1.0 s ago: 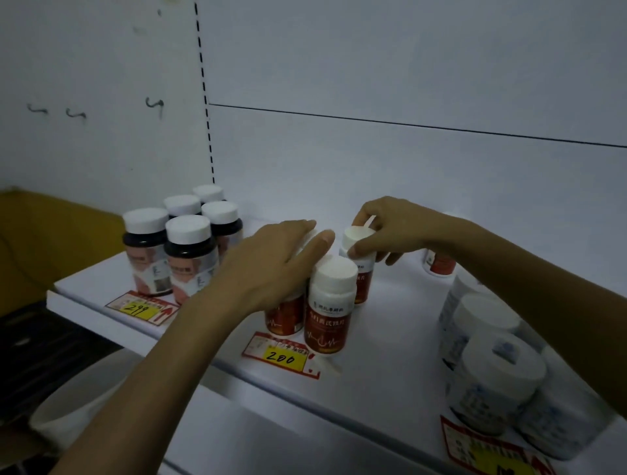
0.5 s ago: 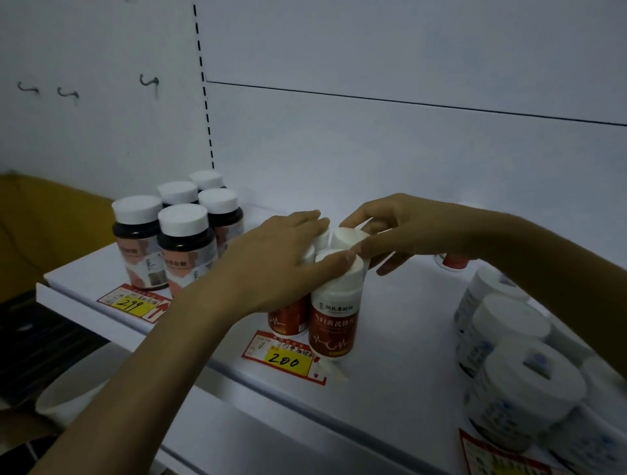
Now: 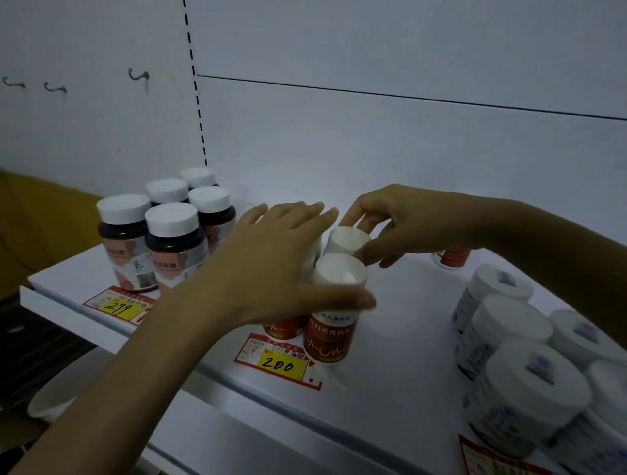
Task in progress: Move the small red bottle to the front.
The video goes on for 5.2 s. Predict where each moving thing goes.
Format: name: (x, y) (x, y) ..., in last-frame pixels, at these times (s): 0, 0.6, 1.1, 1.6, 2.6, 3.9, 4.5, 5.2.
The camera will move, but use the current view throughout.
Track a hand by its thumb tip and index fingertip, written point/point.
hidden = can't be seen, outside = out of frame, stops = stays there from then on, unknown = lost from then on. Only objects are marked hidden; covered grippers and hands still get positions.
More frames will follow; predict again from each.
small red bottle with white cap: (349, 247) (347, 251) (348, 244) (370, 258) stops
small red bottle with white cap: (453, 255) (453, 255) (453, 255) (453, 255) (465, 237) (571, 142) (504, 117) (412, 123)
left hand: (374, 294)/(343, 203) (344, 317)/(349, 219) (353, 301)/(349, 210) (363, 298)/(357, 213) (469, 242)/(464, 190) (570, 174)/(512, 152) (489, 179)/(462, 93) (378, 183)/(360, 121)
right hand: (351, 256)/(337, 232) (347, 253)/(336, 230) (350, 256)/(334, 226) (353, 253)/(337, 222) (452, 213)/(456, 189) outside/(566, 52) (547, 66)/(490, 87) (438, 80)/(424, 95)

